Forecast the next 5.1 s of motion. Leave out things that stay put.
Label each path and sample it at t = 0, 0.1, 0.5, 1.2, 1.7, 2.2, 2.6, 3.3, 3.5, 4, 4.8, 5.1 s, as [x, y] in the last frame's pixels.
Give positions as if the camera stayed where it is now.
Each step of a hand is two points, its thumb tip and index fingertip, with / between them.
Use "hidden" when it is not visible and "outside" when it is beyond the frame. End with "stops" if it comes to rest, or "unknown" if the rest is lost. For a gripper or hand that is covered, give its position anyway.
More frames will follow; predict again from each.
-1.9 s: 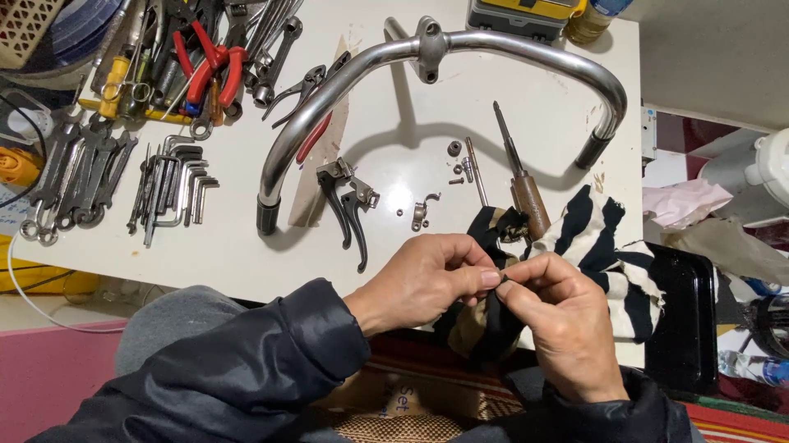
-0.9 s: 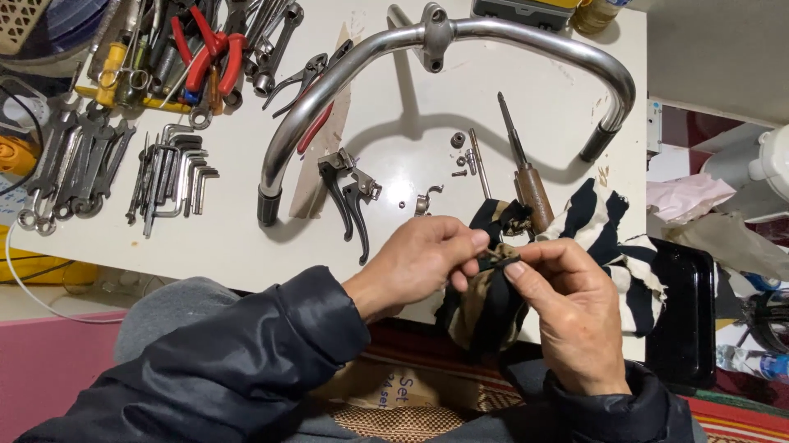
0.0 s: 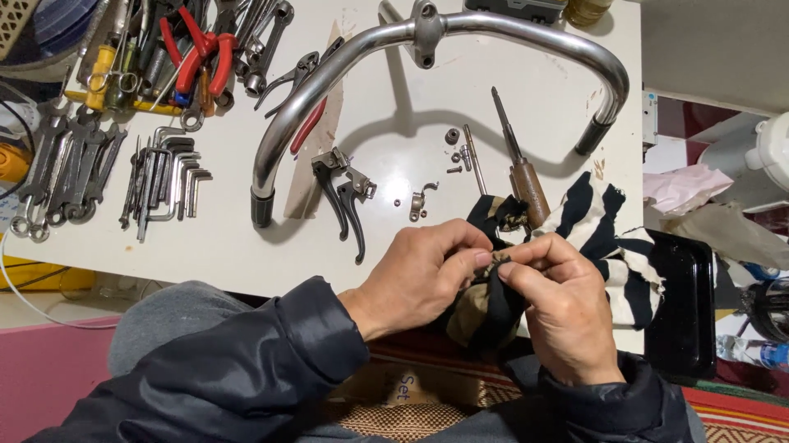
black and tan striped rag: [487, 293] [487, 290] [515, 276] [530, 275] [532, 275] [518, 273] [515, 273] [520, 278] [516, 279] [503, 277] stops
small metal nut: [491, 256] [486, 242] [454, 160] [456, 164] stops
small metal nut: [397, 202] [397, 202] [397, 202] [397, 202] [397, 202] [397, 202] [400, 199] [473, 203] [492, 230] [498, 244] [497, 241] [503, 245]
left hand: [485, 253]/[488, 259] [480, 241]/[487, 241] [446, 163]/[455, 156] [439, 158]/[444, 149] [434, 140]/[441, 153] [394, 181]/[394, 171] [392, 195]/[383, 206] [460, 209]/[465, 202] [480, 237]/[491, 235] [490, 252]/[496, 252] [492, 250]/[497, 249] [493, 247]/[502, 249]
right hand: [504, 268]/[510, 262] [509, 258]/[517, 252] [604, 231]/[621, 225] [609, 235]/[626, 231] [606, 233]/[621, 227] [591, 233]/[611, 223] [585, 231]/[604, 223] [560, 243]/[563, 228] [526, 254]/[526, 242] [514, 239]/[520, 234] [511, 246]/[511, 241] [519, 236]/[522, 231]

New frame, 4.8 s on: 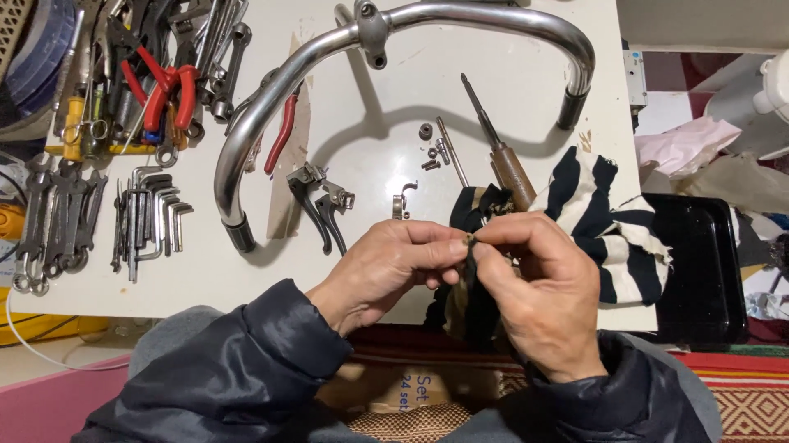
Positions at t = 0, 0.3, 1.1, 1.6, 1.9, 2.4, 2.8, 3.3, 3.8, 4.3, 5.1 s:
left hand: [466, 251]/[474, 248] [467, 247]/[478, 248] [456, 239]/[476, 238] [462, 249]/[469, 259] [461, 250]/[467, 257] [463, 248]/[468, 256] [463, 243]/[469, 255] [454, 235]/[469, 237] [462, 244]/[470, 247] [467, 251]/[471, 257] [461, 240]/[468, 249]
right hand: [482, 245]/[481, 240] [492, 233]/[495, 227] [481, 245]/[479, 235] [486, 241]/[487, 232] [480, 247]/[480, 238] [484, 242]/[486, 231] [479, 243]/[479, 232] [491, 241]/[487, 229] [474, 253]/[471, 243] [479, 252]/[475, 251] [479, 247]/[471, 235]

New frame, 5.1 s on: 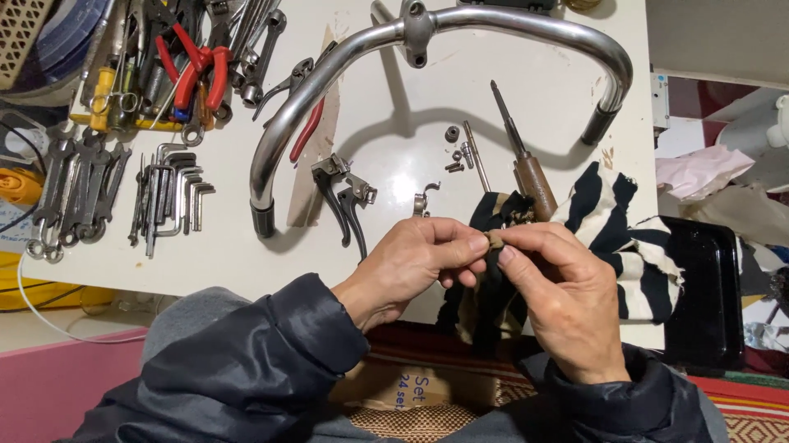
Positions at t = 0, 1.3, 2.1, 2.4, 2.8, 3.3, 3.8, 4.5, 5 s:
small metal nut: [488, 242] [491, 252] [493, 263] [483, 268] [492, 263] [490, 260] [481, 227] [488, 240] [488, 244]
left hand: [484, 243]/[489, 252] [487, 249]/[490, 261] [488, 260]/[488, 273] [481, 260]/[474, 274] [482, 262]/[481, 275] [485, 259]/[481, 271] [474, 227]/[483, 232] [486, 238]/[479, 261] [487, 242]/[488, 262]
right hand: [504, 251]/[496, 238] [501, 258]/[495, 247] [499, 268]/[495, 266] [493, 266]/[492, 268] [501, 270]/[496, 261] [500, 262]/[499, 260] [520, 246]/[519, 235] [503, 252]/[494, 239] [506, 251]/[500, 242]

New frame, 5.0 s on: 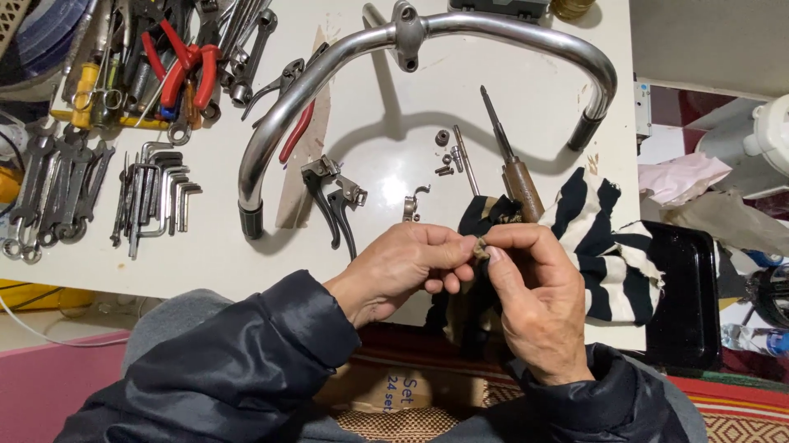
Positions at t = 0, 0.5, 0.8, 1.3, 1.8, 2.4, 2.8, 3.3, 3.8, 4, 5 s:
left hand: [476, 244]/[477, 263] [478, 247]/[483, 262] [481, 247]/[481, 264] [474, 238]/[484, 248] [475, 241]/[476, 255] [469, 250]/[482, 255] [480, 249]/[476, 257] [477, 251]/[484, 250] [476, 250]/[475, 255] [479, 255]/[475, 265] [475, 259]/[480, 263]
right hand: [494, 252]/[489, 244] [499, 252]/[495, 241] [496, 233]/[493, 228] [503, 243]/[502, 231] [506, 241]/[503, 230] [494, 247]/[489, 241] [506, 240]/[504, 229] [500, 243]/[498, 229] [492, 249]/[484, 242] [496, 248]/[487, 244] [492, 258]/[487, 246]

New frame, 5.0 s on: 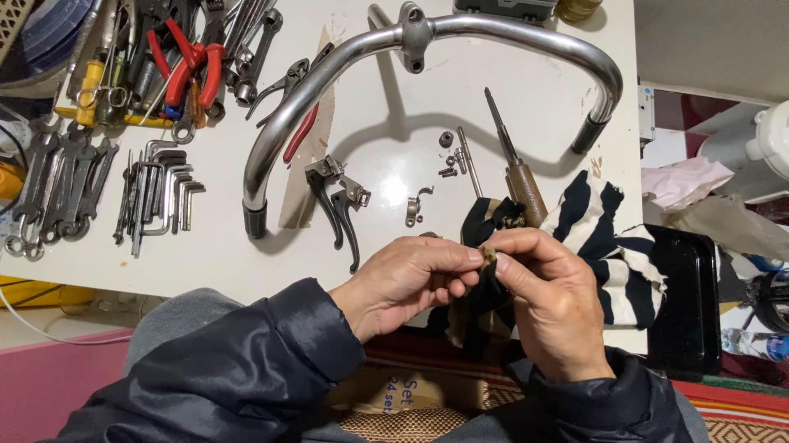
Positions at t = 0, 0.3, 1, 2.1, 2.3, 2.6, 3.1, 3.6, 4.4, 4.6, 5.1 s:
left hand: [479, 261]/[484, 265] [478, 250]/[480, 257] [479, 250]/[476, 257] [478, 249]/[480, 255] [486, 253]/[487, 261] [486, 255]/[483, 263] [483, 242]/[481, 252] [479, 243]/[483, 250] [483, 248]/[482, 258] [480, 243]/[483, 248] [485, 245]/[487, 251]
right hand: [496, 261]/[491, 248] [495, 251]/[490, 240] [492, 254]/[488, 243] [495, 255]/[489, 245] [502, 254]/[494, 248] [509, 250]/[497, 250] [513, 245]/[512, 229] [494, 249]/[492, 234] [504, 251]/[499, 239] [529, 247]/[522, 228] [540, 236]/[514, 239]

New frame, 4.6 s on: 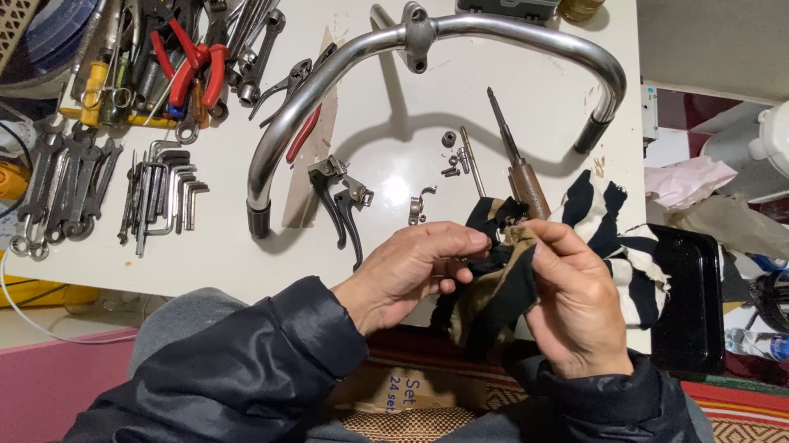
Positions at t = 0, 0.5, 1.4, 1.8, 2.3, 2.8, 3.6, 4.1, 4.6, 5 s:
black and tan striped rag: [491, 281] [496, 282] [487, 272] [485, 268] [482, 269] [487, 265] [492, 257] [485, 263] stops
left hand: [482, 241]/[485, 247] [487, 243]/[489, 250] [475, 245]/[476, 254] [486, 258]/[481, 266] [484, 259]/[477, 264] [484, 253]/[481, 257] [494, 254]/[491, 266] [485, 246]/[472, 253] [484, 252]/[486, 255] [481, 249]/[485, 247]
right hand: [531, 246]/[524, 227] [543, 234]/[517, 237] [502, 267]/[508, 242] [507, 254]/[510, 267] [499, 265]/[494, 252] [502, 260]/[499, 245] [515, 257]/[501, 241] [510, 262]/[500, 246] [501, 261]/[500, 262] [501, 257]/[503, 257]

